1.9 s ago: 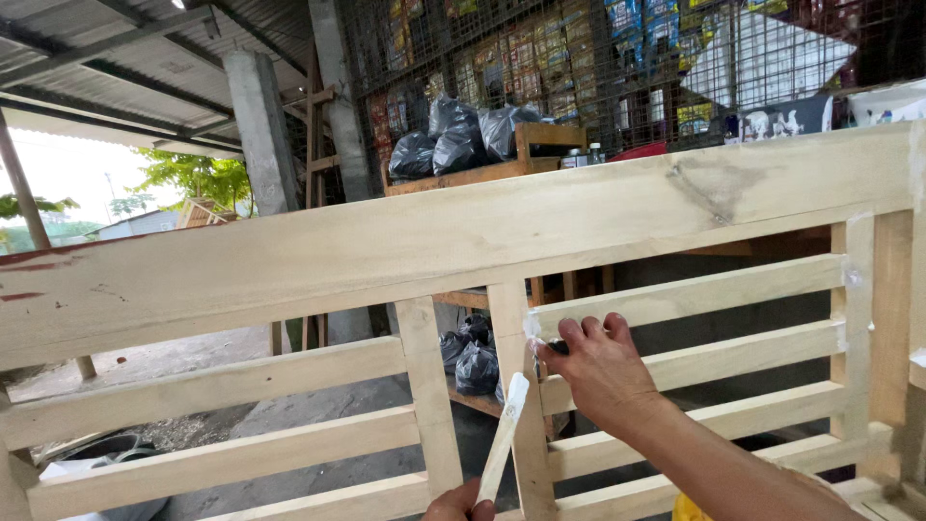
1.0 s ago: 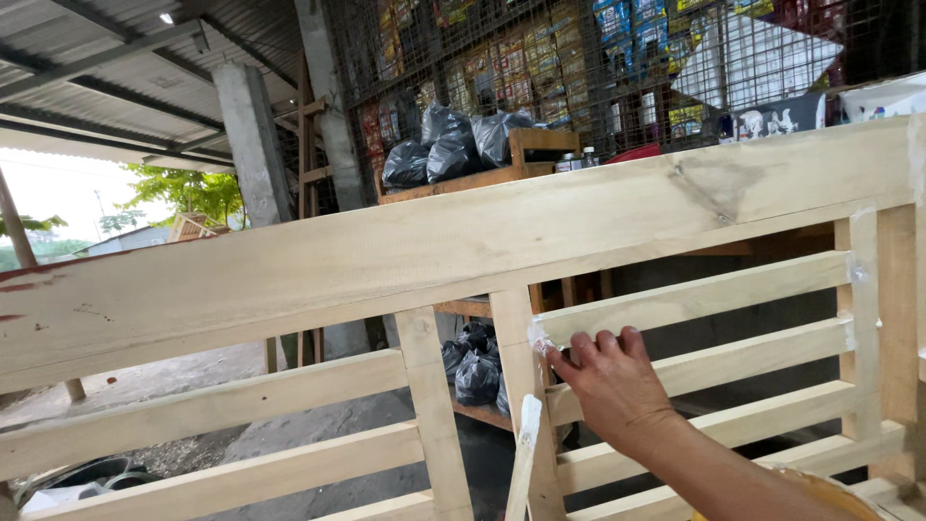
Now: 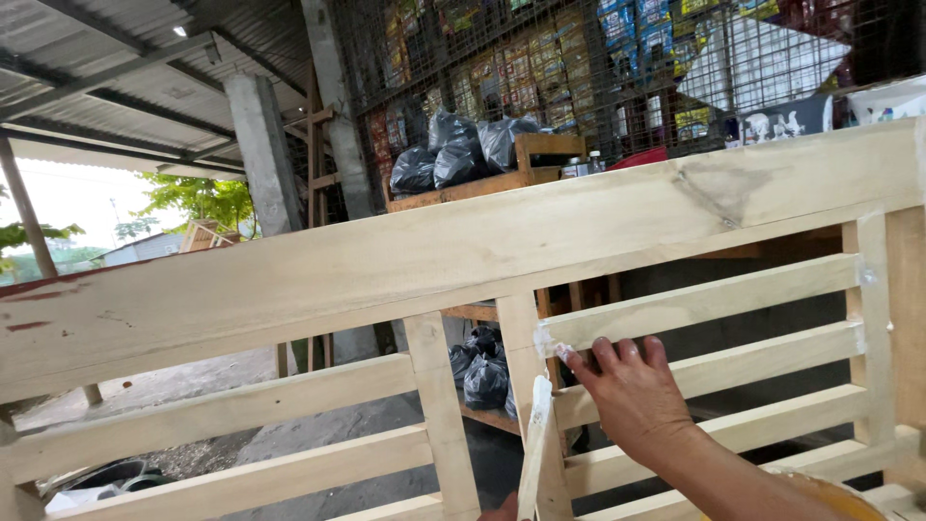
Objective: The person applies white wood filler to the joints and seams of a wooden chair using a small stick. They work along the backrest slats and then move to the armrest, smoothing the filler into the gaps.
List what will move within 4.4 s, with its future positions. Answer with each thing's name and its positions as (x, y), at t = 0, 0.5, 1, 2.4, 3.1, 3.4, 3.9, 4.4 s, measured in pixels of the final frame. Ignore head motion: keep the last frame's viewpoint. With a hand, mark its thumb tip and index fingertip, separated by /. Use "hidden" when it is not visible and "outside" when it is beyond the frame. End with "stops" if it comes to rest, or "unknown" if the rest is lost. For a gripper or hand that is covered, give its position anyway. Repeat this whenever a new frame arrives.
flat wooden filler stick: (532, 456) (523, 442) (525, 416) (514, 393) (501, 374) (497, 373) stops
left hand: (568, 499)/(558, 468) (524, 484)/(515, 448) (516, 480)/(512, 445) (515, 453)/(505, 421) (502, 428)/(493, 409) (499, 429)/(490, 408) (496, 429)/(486, 412) (494, 428)/(481, 411)
right hand: (611, 393)/(568, 346) (593, 410)/(564, 357) (598, 410)/(554, 359) (568, 334)/(531, 293) (559, 339)/(520, 308) (554, 340)/(514, 305) (556, 344)/(510, 304) (552, 349)/(513, 299)

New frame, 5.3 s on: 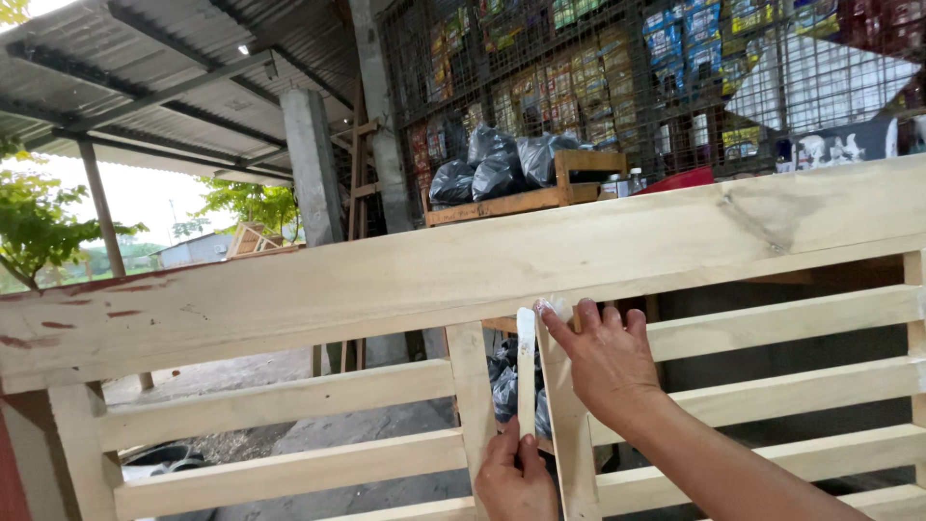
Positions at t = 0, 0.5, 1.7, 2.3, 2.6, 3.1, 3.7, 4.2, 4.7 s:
flat wooden filler stick: (527, 381) (526, 375) (545, 367) (567, 363) (562, 382) (544, 408) (561, 402) stops
left hand: (525, 435)/(515, 415) (527, 430)/(518, 406) (546, 417)/(535, 387) (564, 398)/(556, 374) (554, 419)/(545, 398) (538, 447)/(533, 425) (553, 446)/(548, 423) stops
right hand: (594, 356)/(546, 309) (597, 365)/(544, 324) (604, 349)/(563, 306) (635, 338)/(584, 313) (623, 379)/(588, 364) (602, 433)/(584, 394) (611, 465)/(585, 415) (610, 460)/(585, 415) (610, 469)/(587, 423)

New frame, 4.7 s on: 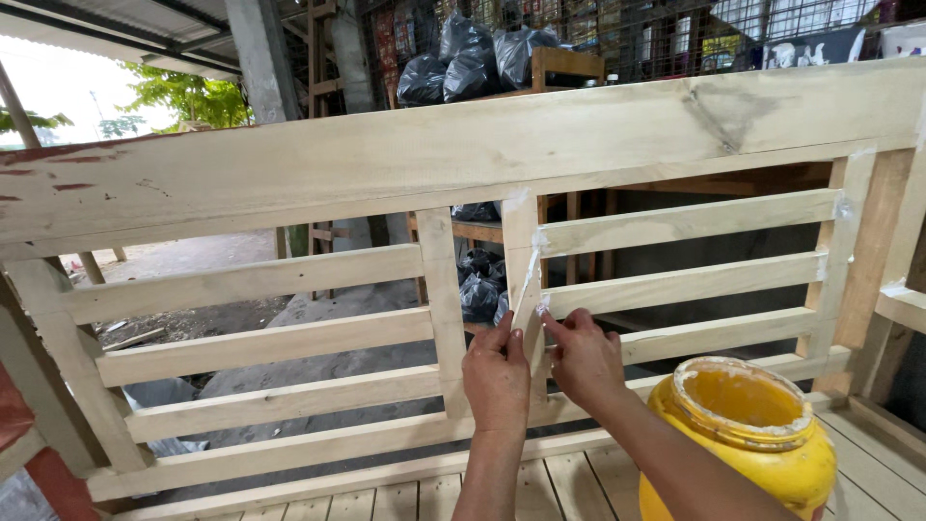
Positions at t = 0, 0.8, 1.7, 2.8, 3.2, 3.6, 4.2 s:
flat wooden filler stick: (524, 294) (518, 297) (518, 300) (516, 307) stops
left hand: (516, 330)/(512, 313) (512, 333)/(507, 317) (513, 338)/(507, 321) (511, 342)/(507, 326) (510, 344)/(506, 328) stops
right hand: (558, 353)/(542, 316) (559, 366)/(542, 319) (557, 374)/(540, 331) (551, 327)/(542, 290) (557, 340)/(551, 310) (565, 363)/(545, 337) (558, 372)/(541, 337)

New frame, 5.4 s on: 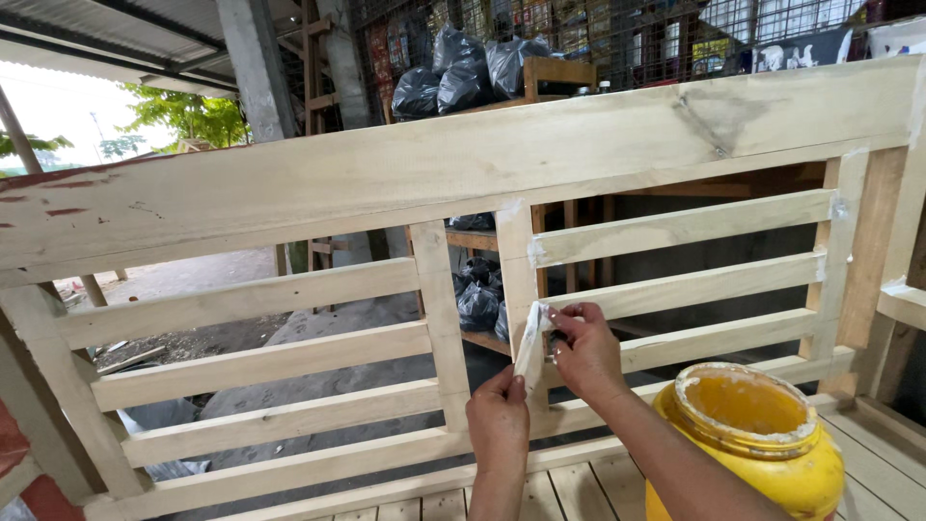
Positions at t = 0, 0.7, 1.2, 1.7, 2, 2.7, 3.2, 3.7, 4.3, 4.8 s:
flat wooden filler stick: (527, 344) (514, 346) (511, 345) (522, 345) (518, 347) (541, 355) (634, 362) (595, 295) (629, 305) (626, 331)
left hand: (518, 378)/(512, 368) (505, 379)/(505, 369) (504, 381)/(502, 373) (511, 378)/(509, 368) (509, 378)/(507, 368) (530, 387)/(527, 380) (598, 382)/(618, 365) (691, 380)/(683, 371) (716, 410)/(714, 405) (748, 423)/(740, 416)
right hand: (557, 341)/(546, 311) (568, 377)/(561, 361) (553, 391)/(547, 347) (569, 402)/(545, 358) (563, 387)/(541, 357) (574, 405)/(572, 358) (701, 363)/(690, 352) (777, 383)/(749, 363) (783, 384)/(764, 367) (796, 388)/(769, 367)

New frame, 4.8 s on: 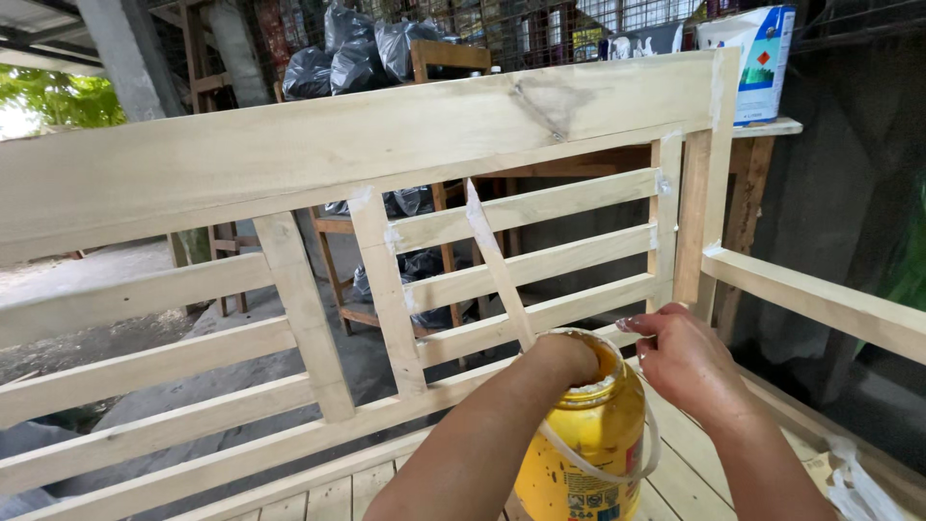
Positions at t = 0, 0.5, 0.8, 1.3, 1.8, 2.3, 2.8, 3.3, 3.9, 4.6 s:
flat wooden filler stick: (514, 307) (517, 280) (445, 295) (517, 335) (473, 366) (408, 383) (416, 361) (416, 355) stops
left hand: (613, 378)/(609, 372) (581, 368)/(585, 358) (528, 320)/(530, 311) (493, 352)/(495, 343) (446, 394)/(447, 384) (385, 417)/(384, 408) (397, 397)/(391, 388) stops
right hand: (641, 343)/(624, 327) (654, 340)/(641, 322) (653, 340)/(650, 321) (632, 317)/(610, 314) (543, 338)/(530, 323) (478, 385)/(469, 358) (466, 375)/(449, 338) (463, 377)/(448, 339) (467, 396)/(451, 352) (459, 410)/(436, 368)

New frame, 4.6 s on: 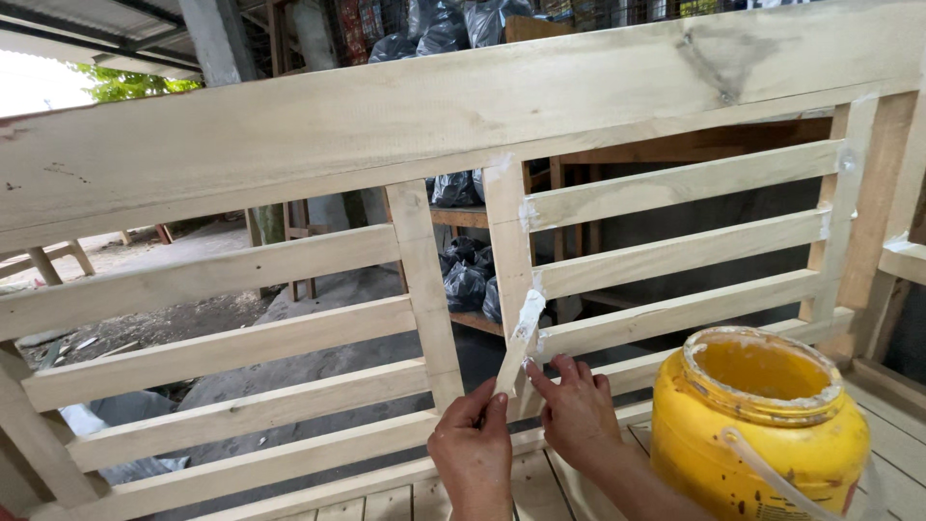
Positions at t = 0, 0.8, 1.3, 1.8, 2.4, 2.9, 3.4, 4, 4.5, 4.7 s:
flat wooden filler stick: (518, 347) (515, 352) (518, 352) (514, 348) (523, 353) (517, 360) (515, 363) (522, 366) stops
left hand: (499, 395)/(491, 382) (496, 401)/(488, 389) (501, 402)/(492, 389) (496, 395)/(489, 383) (506, 399)/(499, 383) (498, 405)/(490, 390) (498, 407)/(489, 394) (504, 412)/(496, 397) stops
right hand: (554, 412)/(528, 364) (550, 414)/(528, 368) (549, 412)/(529, 368) (551, 419)/(526, 372) (568, 418)/(559, 388) (566, 411)/(562, 383) (554, 434)/(545, 376) (564, 405)/(553, 370) (549, 414)/(544, 386) (544, 411)/(537, 404)

